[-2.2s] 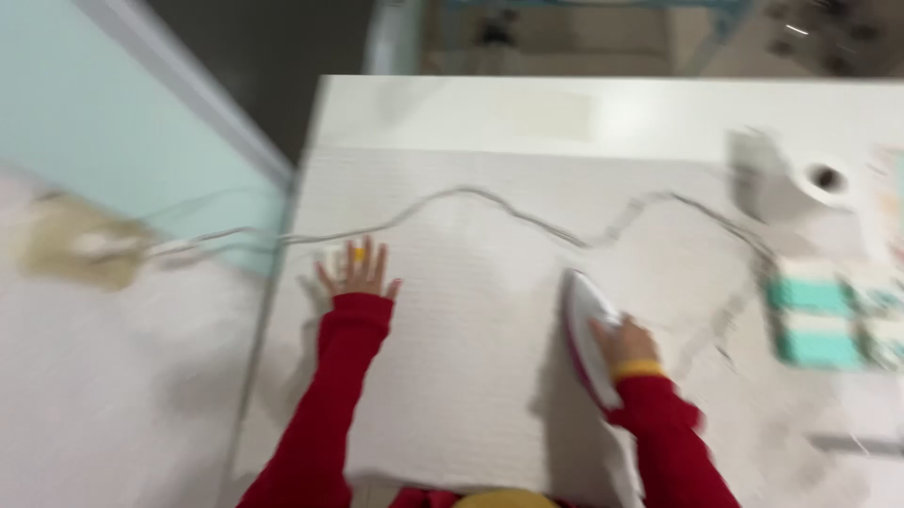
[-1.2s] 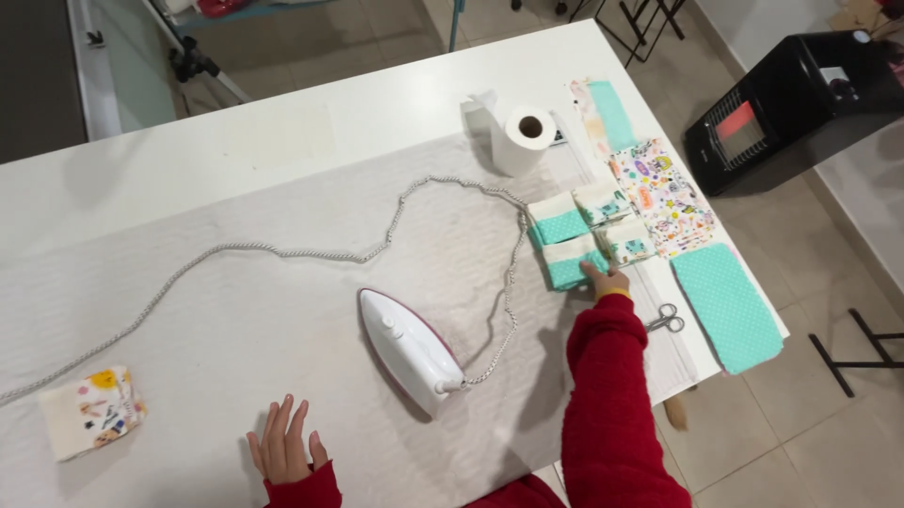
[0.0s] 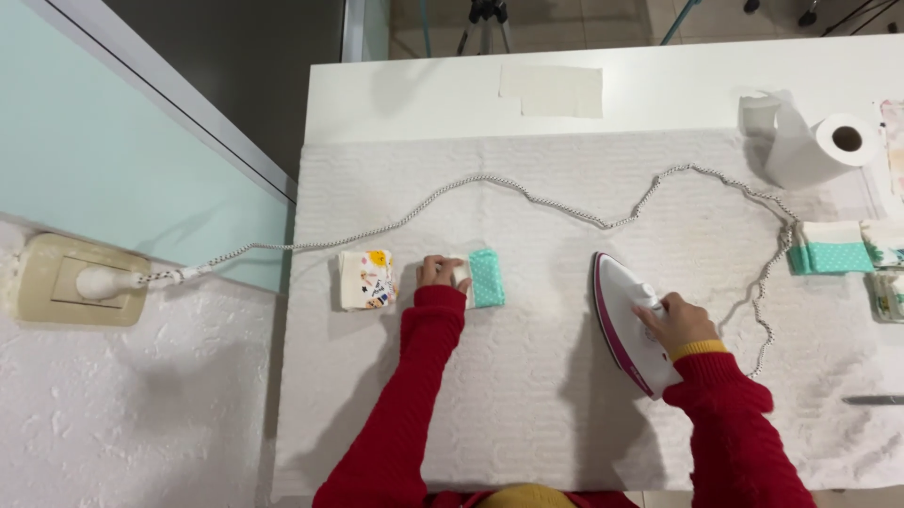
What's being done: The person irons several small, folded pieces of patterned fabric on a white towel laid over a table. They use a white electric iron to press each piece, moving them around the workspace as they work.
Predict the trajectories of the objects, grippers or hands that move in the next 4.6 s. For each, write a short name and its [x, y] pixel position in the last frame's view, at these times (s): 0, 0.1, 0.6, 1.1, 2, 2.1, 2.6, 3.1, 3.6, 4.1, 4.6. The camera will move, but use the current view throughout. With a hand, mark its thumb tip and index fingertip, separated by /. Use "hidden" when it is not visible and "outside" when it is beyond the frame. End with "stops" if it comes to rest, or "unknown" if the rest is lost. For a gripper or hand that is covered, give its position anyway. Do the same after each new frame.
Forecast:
white and pink electric iron: [633, 322] [632, 325] [657, 347] [589, 338] [550, 307] [549, 305] [549, 303] [554, 299] [589, 327] [622, 314] [570, 339]
stack of teal and cream fabric pieces: [473, 278] [477, 282] [502, 289] stops
teal polka-dot and cream fabric piece: hidden hidden [504, 293] [551, 326] hidden hidden hidden hidden [575, 337] stops
left hand: [468, 285]/[463, 265] [467, 286]/[458, 262] [482, 293]/[477, 283] [532, 318]/[522, 304] [524, 346]/[522, 335] [523, 345]/[522, 334] [523, 347]/[515, 321] [528, 343]/[532, 333] [546, 358]/[551, 329] [544, 357]/[547, 329] [531, 352]/[529, 348]
right hand: [635, 309]/[663, 309] [626, 308]/[648, 316] [663, 340]/[676, 346] [596, 339]/[614, 333] [561, 311]/[584, 309] [561, 310]/[584, 309] [561, 311]/[584, 308] [565, 302]/[590, 294] [592, 319]/[617, 320] [624, 306]/[646, 313] [573, 332]/[596, 326]

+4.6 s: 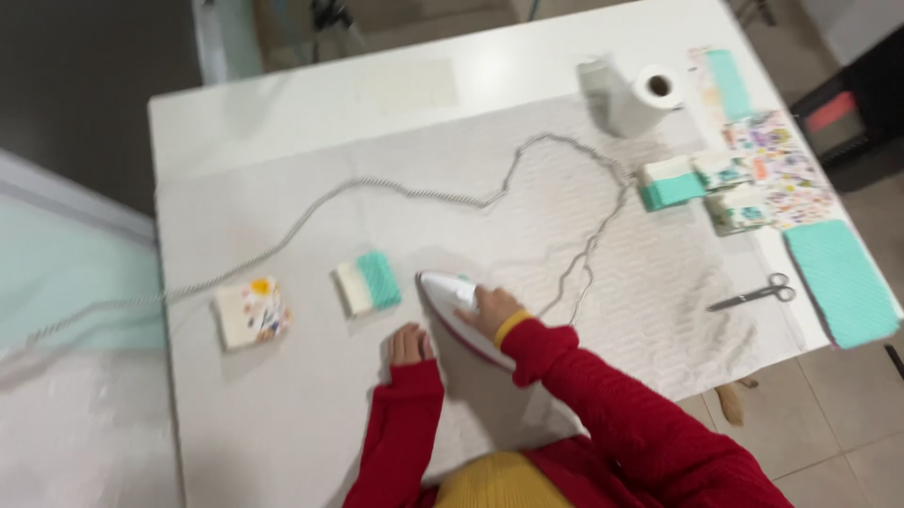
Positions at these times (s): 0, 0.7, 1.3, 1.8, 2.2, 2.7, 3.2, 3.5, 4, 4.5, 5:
white and pink electric iron: [465, 316] [447, 302] [445, 301] [469, 309] [494, 310] [556, 304] [514, 311] [463, 328] [453, 328] [448, 320] [472, 321]
left hand: [424, 338]/[421, 335] [425, 341]/[423, 337] [426, 345]/[423, 340] [434, 346]/[422, 328] [442, 317]/[424, 302] [446, 315]/[422, 296] [461, 353]/[455, 339] [434, 369]/[429, 355] [426, 371]/[427, 358] [427, 372]/[427, 356] [422, 363]/[431, 324]
right hand: [454, 307]/[478, 297] [440, 305]/[466, 292] [439, 303]/[465, 292] [460, 299]/[487, 293] [486, 300]/[512, 297] [548, 293]/[576, 293] [508, 305]/[532, 301] [453, 324]/[478, 314] [447, 325]/[471, 311] [443, 317]/[470, 308] [466, 316]/[493, 310]

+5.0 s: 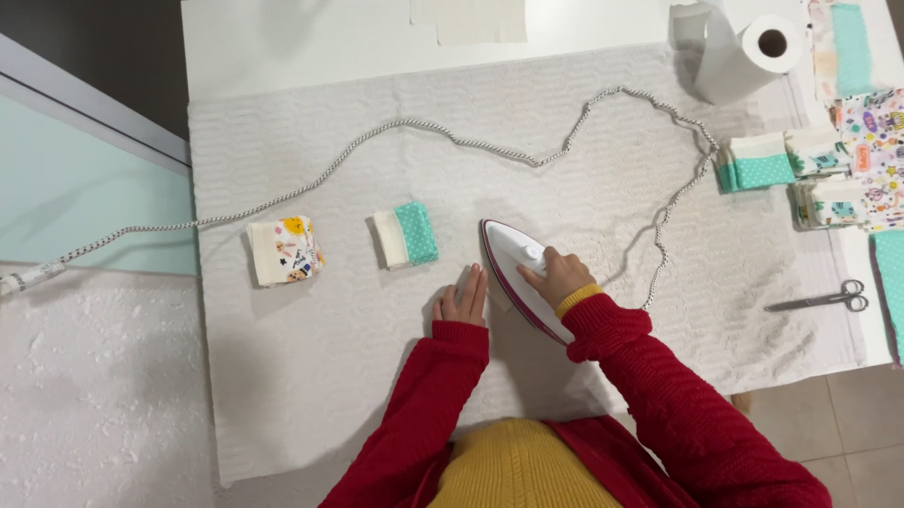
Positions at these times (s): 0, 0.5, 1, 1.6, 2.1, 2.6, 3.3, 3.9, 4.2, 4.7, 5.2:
white and pink electric iron: [524, 277] [552, 285] [541, 274] [521, 281] [551, 292] [595, 288] [507, 291] [553, 280] [585, 279] stops
teal polka-dot and cream fabric piece: [497, 292] [497, 292] [497, 292] [497, 292] [497, 292] [497, 292] [497, 292] [497, 292] [512, 278] [410, 315] [388, 311]
left hand: [464, 310]/[480, 272] [468, 313]/[483, 272] [458, 304]/[461, 268] [472, 295]/[468, 267] [475, 262]/[486, 251] [460, 315]/[457, 308] [446, 304]/[457, 282] [487, 269]/[470, 256] [484, 275]/[471, 257] [404, 299]/[402, 291] [387, 219]/[372, 204]
right hand: [519, 271]/[547, 268] [550, 278]/[576, 278] [540, 267]/[562, 268] [519, 275]/[545, 272] [549, 288]/[574, 286] [589, 279]/[613, 281] [505, 287]/[532, 279] [548, 272]/[572, 275] [580, 263]/[609, 266] stops

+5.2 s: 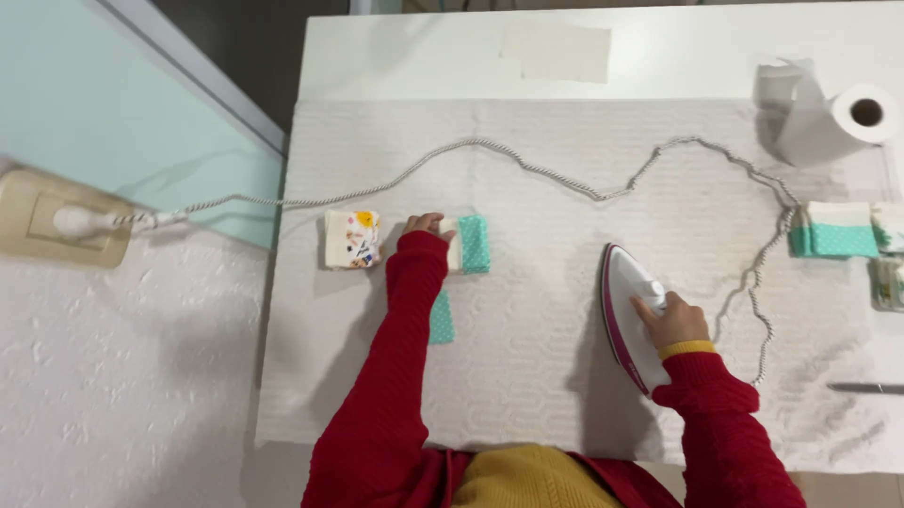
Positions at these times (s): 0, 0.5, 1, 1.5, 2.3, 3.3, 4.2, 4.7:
white and pink electric iron: [636, 316] [643, 315] [642, 310] [564, 325] [555, 303] stops
teal polka-dot and cream fabric piece: hidden hidden [542, 259] [545, 311] stops
left hand: [452, 233]/[441, 217] [457, 232]/[451, 208] [512, 261]/[505, 252] [507, 309]/[508, 285] [503, 323]/[514, 303] [518, 324]/[520, 318] [512, 321]/[516, 303] [523, 326]/[526, 302]
right hand: [634, 298]/[665, 308] [640, 297]/[668, 306] [642, 298]/[669, 311] [565, 315]/[589, 314] [551, 293]/[579, 293] [556, 293]/[584, 291] [552, 297]/[576, 296] [552, 299]/[579, 298]

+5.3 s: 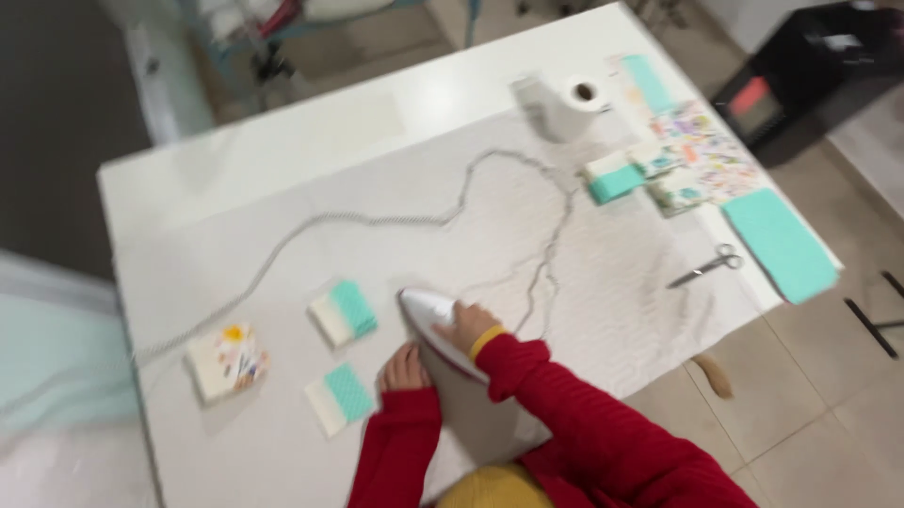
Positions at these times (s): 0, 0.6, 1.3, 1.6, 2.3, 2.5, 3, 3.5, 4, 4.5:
white and pink electric iron: [442, 330] [479, 341] [445, 344] [440, 346] [479, 328] [513, 318] [511, 314] [455, 339] [453, 337] [479, 339]
teal polka-dot and cream fabric piece: [407, 331] [407, 331] [407, 331] [407, 331] [407, 331] [433, 325] [436, 327] [441, 338] [444, 346] [448, 353]
left hand: [422, 366]/[414, 343] [414, 380]/[428, 342] [412, 372]/[404, 353] [409, 371]/[407, 358] [438, 339]/[423, 318] [439, 336]/[424, 323] [442, 358]/[451, 345] [427, 386]/[429, 378] [430, 385]/[433, 392] [440, 345]/[420, 323]
right hand: [433, 325]/[459, 314] [470, 336]/[498, 327] [437, 339]/[462, 324] [428, 337]/[454, 320] [471, 319]/[496, 313] [502, 309]/[527, 307] [505, 304]/[531, 303] [447, 331]/[471, 329] [447, 333]/[471, 326] [471, 329]/[495, 326]

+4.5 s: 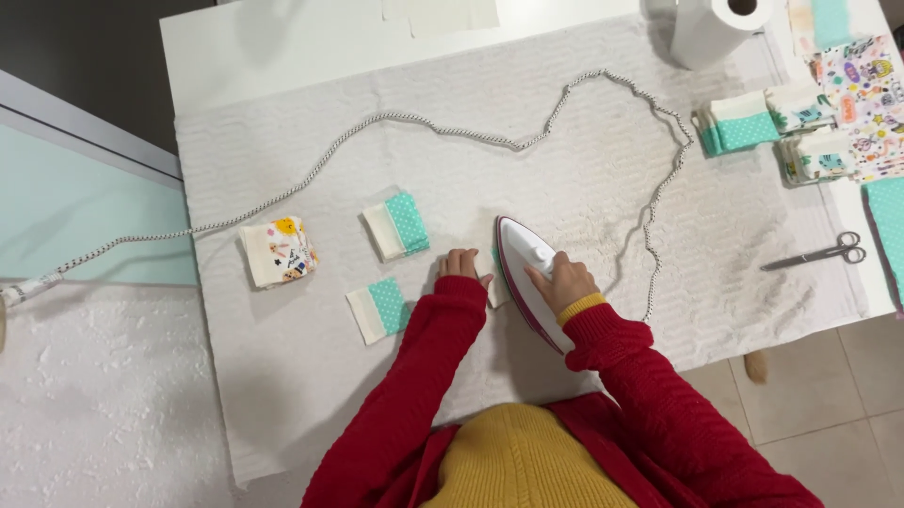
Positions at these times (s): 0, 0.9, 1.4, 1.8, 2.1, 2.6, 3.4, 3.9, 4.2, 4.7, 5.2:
white and pink electric iron: [534, 281] [573, 266] [573, 267] [573, 264] [571, 266] [572, 262] [497, 288] stops
teal polka-dot and cream fabric piece: [496, 286] [481, 279] [383, 305] [387, 304] [387, 304] [387, 304] [387, 304] [387, 304] [387, 304] [384, 303] [385, 296]
left hand: [489, 276]/[474, 249] [463, 280]/[457, 276] [363, 299]/[362, 291] [379, 213]/[367, 192] [373, 211]/[367, 209] [391, 215]/[381, 209] [460, 340]/[460, 332] [472, 349]/[469, 343] [463, 343]/[463, 336] [372, 299]/[357, 307] [403, 304]/[373, 273]
right hand: [529, 270]/[554, 272] [568, 248]/[595, 257] [569, 248]/[595, 256] [570, 247]/[598, 254] [565, 248]/[594, 257] [567, 245]/[593, 253] [490, 281]/[515, 272] stops

